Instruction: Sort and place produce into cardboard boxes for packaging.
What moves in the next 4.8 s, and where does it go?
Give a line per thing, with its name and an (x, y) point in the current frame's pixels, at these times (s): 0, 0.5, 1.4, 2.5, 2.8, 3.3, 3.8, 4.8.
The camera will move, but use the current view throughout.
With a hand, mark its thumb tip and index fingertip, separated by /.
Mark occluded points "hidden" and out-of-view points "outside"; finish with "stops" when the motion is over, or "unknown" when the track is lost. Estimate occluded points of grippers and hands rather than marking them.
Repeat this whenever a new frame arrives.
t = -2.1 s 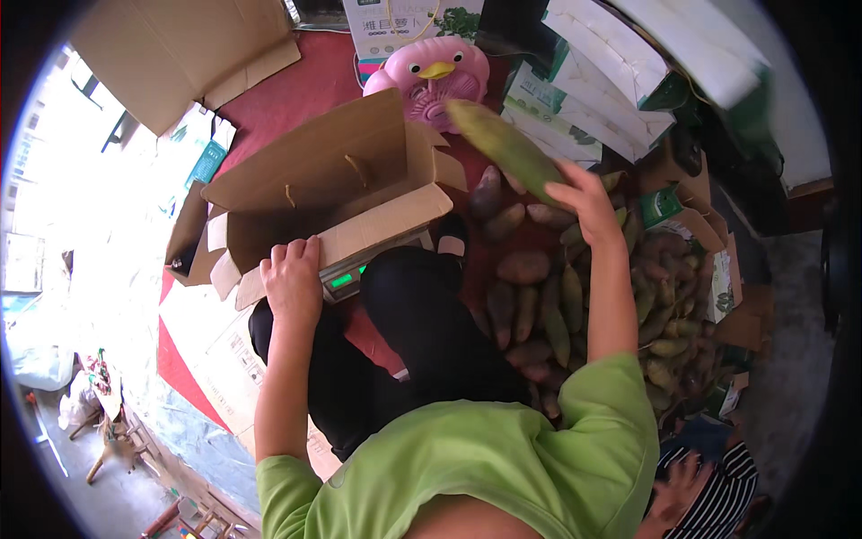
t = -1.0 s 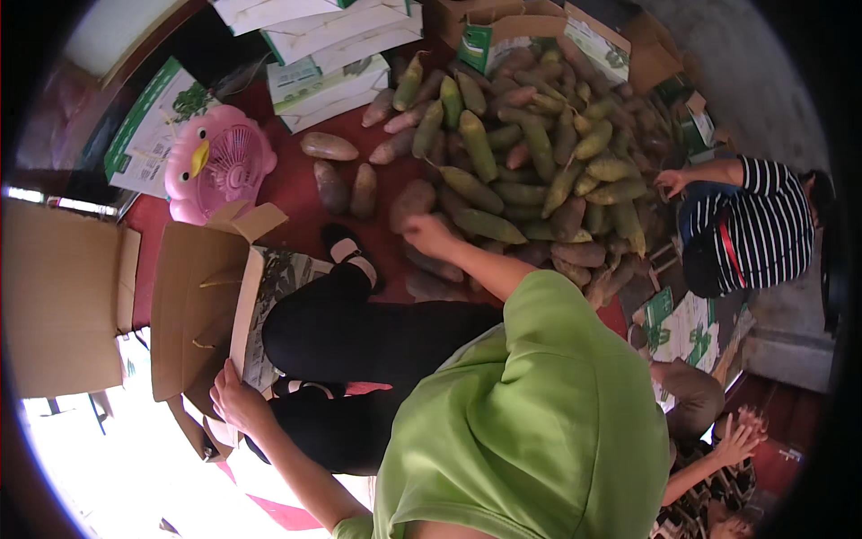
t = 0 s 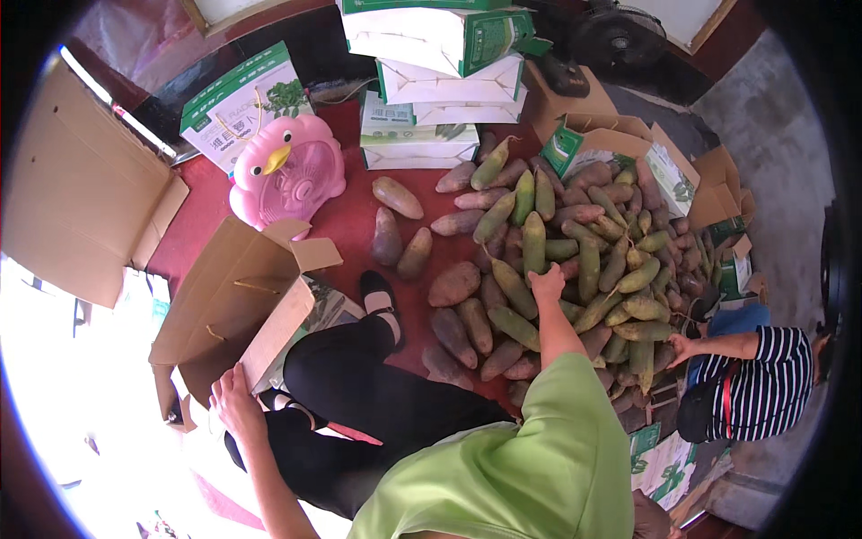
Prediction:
thick green radish: (533, 245) (535, 241) (243, 293) hidden hidden (292, 289) stops
tapered green radish: (513, 287) (513, 287) (513, 287) (513, 287) (505, 277) (501, 266) (507, 277) (233, 350)
right hand: (531, 274)/(554, 262) (526, 266)/(543, 260) (270, 295)/(259, 271) (488, 332)/(492, 326) (507, 290)/(513, 278) (497, 279)/(502, 257) (507, 283)/(511, 264) (239, 317)/(232, 297)

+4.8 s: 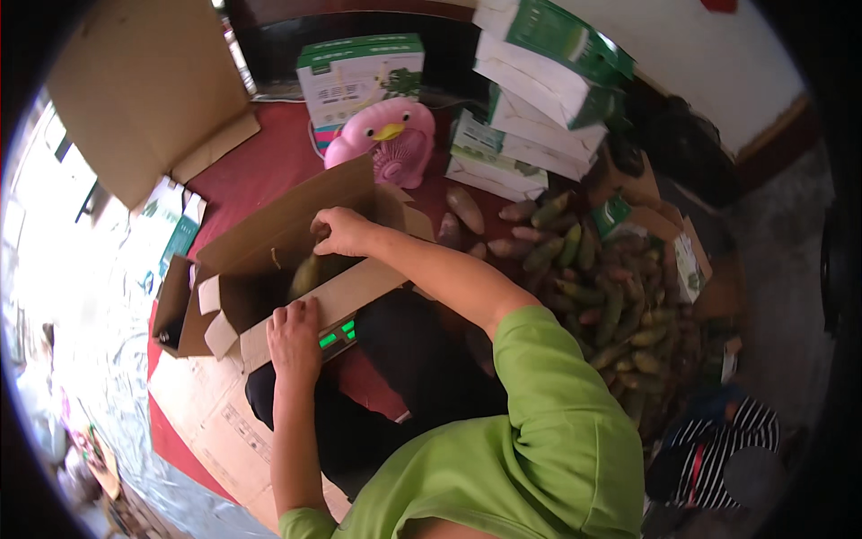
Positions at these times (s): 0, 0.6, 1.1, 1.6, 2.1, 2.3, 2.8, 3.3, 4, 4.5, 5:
short yellow-green radish: (643, 329) (643, 329) (643, 329) (643, 329) (643, 329) (635, 313) (509, 169) (291, 263) (301, 268) stops
left hand: (309, 323)/(311, 301) (295, 321)/(296, 290) (281, 318)/(291, 290) (288, 323)/(293, 295) (300, 323)/(303, 298) (305, 321)/(307, 298) (320, 331)/(316, 307) (321, 335)/(320, 310) (345, 337)/(340, 343) (540, 466)/(549, 465) (546, 443)/(555, 437)
right hand: (319, 248)/(317, 227) (505, 339)/(508, 331) (619, 342)/(618, 346) (624, 326)/(622, 331) (643, 325)/(642, 333) (662, 293)/(659, 293) (589, 151)/(572, 153) (298, 222)/(305, 223) (514, 322)/(515, 318) (578, 349)/(578, 343) (590, 360)/(590, 352)

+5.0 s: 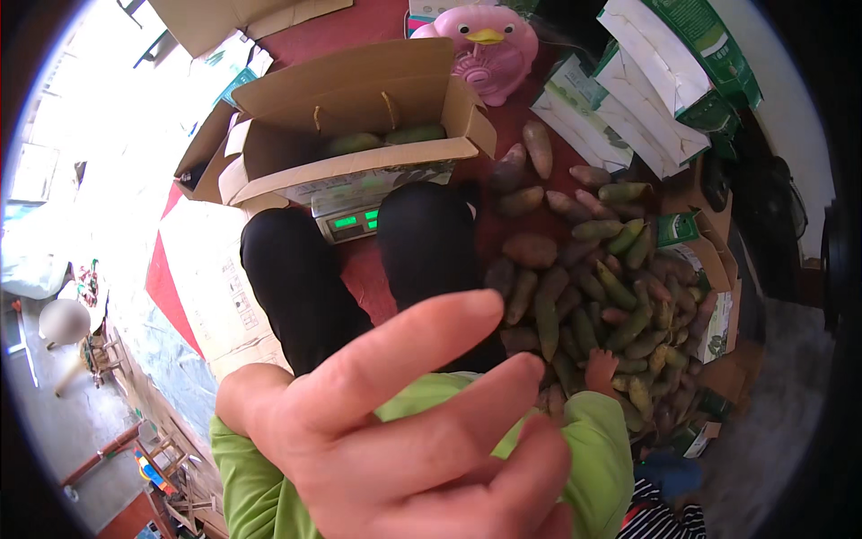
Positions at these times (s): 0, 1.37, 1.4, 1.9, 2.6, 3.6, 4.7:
long yellow-green radish: (626, 365) (632, 208) (634, 189) (369, 113) (390, 135) (390, 135) hidden
smooth green radish: (545, 323) (545, 323) (545, 323) (545, 323) (545, 323) (546, 323) (330, 126)
left hand: (509, 466)/(525, 470) (328, 203)/(336, 181) (329, 203)/(337, 181) (333, 207)/(339, 185) (316, 199)/(328, 178) (320, 207)/(333, 185) (335, 206)/(345, 187)
right hand: (590, 363)/(594, 355) (654, 231)/(674, 209) (660, 207)/(680, 182) (364, 107)/(356, 73) (508, 286)/(511, 282) (536, 328)/(557, 311) (330, 137)/(308, 100)

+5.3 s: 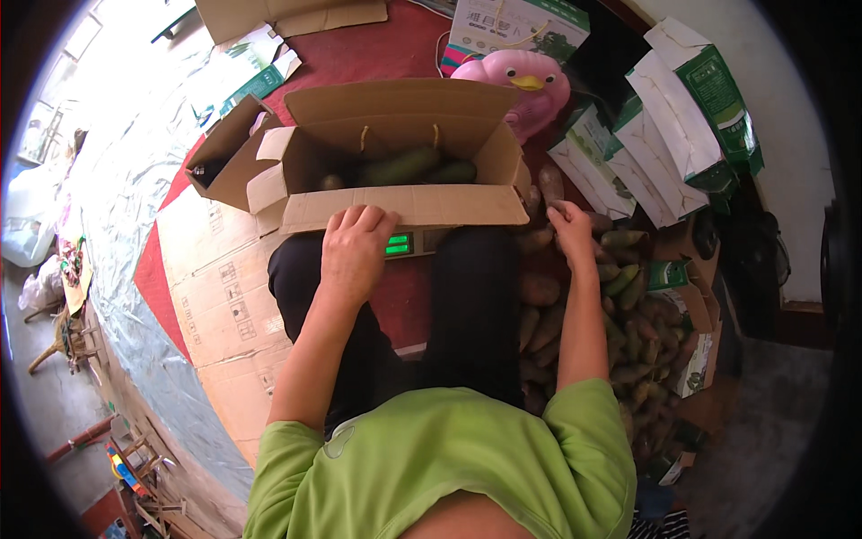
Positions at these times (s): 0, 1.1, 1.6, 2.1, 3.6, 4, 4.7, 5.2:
left hand: (384, 234)/(395, 218) (391, 234)/(400, 216) (387, 236)/(397, 216) (369, 233)/(376, 215) (336, 220)/(340, 207) (338, 215)/(342, 204) (341, 220)/(342, 206) (349, 231)/(359, 219)
right hand: (552, 207)/(553, 201) (551, 150)/(550, 151) (540, 148)/(540, 152) (535, 146)/(533, 151) (581, 137)/(576, 130) (510, 315)/(514, 311) (594, 344)/(619, 330) (609, 357)/(628, 343)

